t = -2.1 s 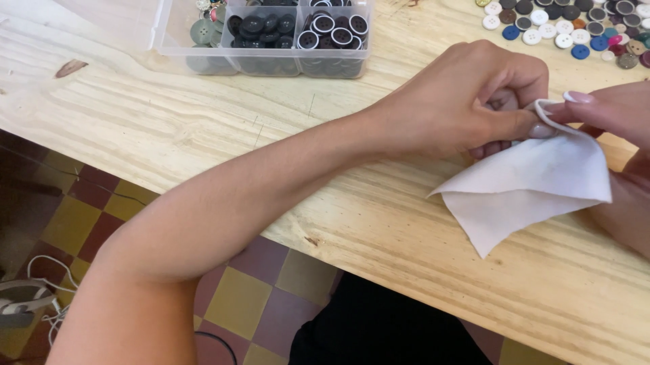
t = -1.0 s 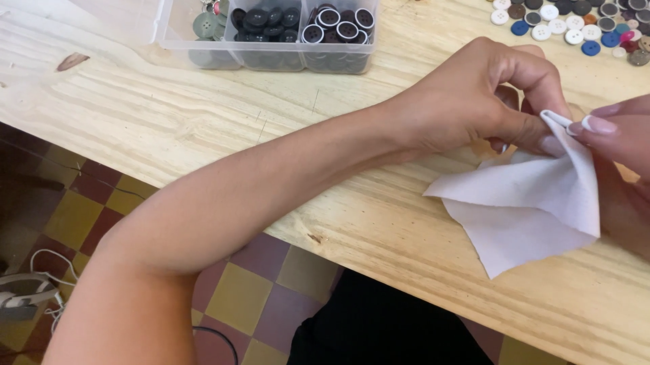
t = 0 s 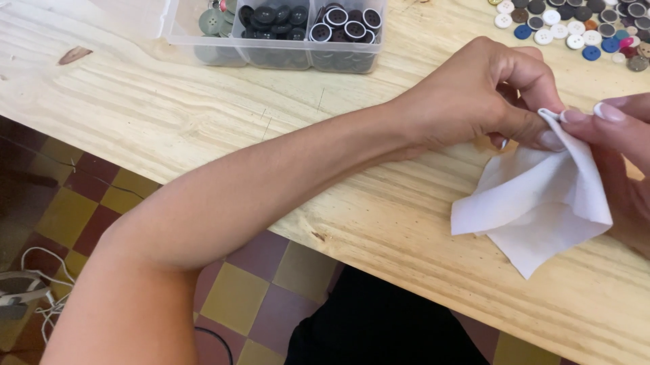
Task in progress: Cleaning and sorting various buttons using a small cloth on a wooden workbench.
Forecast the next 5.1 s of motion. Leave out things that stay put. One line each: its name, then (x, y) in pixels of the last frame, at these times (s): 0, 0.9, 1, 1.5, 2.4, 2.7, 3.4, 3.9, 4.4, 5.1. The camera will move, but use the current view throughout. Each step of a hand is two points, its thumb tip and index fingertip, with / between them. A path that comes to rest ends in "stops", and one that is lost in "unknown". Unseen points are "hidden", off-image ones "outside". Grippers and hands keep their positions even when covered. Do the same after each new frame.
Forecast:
white cloth: (540, 200) (536, 184) (547, 184) (577, 186) (477, 165) (478, 163) (477, 164) (474, 163) (477, 165) (472, 162)
small dark button: hidden hidden hidden hidden (522, 171) (533, 161) (529, 163) (523, 157) (517, 152) (502, 157)
left hand: (566, 142)/(560, 128) (547, 123)/(560, 121) (533, 120)/(588, 112) (589, 138)/(623, 133) (491, 111)/(470, 81) (483, 124)/(472, 88) (481, 123)/(476, 94) stops
right hand: (566, 134)/(586, 119) (569, 130)/(596, 97) unknown

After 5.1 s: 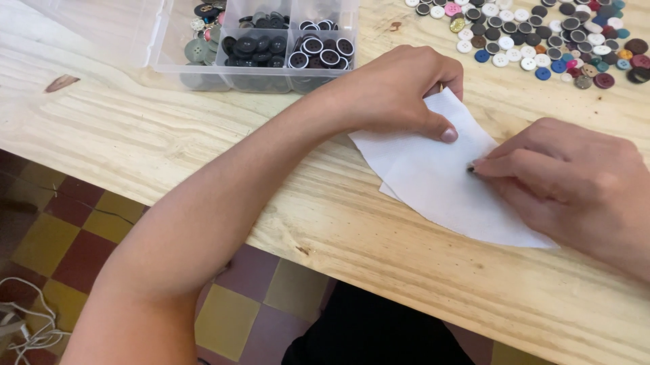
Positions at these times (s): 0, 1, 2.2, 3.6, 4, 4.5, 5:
right hand: (490, 172)/(486, 169) (507, 176)/(472, 175) (496, 174)/(479, 171) (508, 177)/(494, 175) (509, 167)/(482, 180) (512, 183)/(486, 164) (511, 178)/(491, 172)

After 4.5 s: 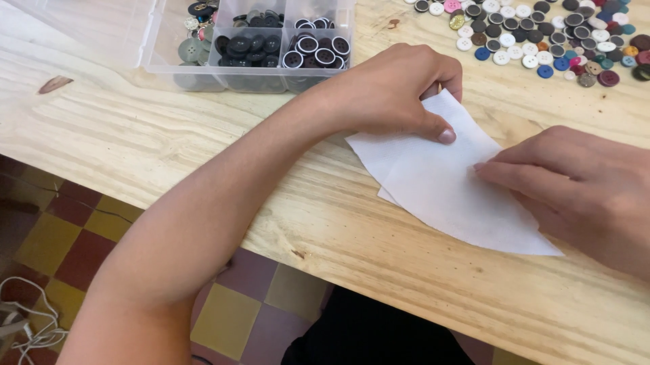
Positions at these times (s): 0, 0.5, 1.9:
right hand: (511, 183)/(484, 164) (509, 178)/(489, 172) (496, 174)/(482, 171)

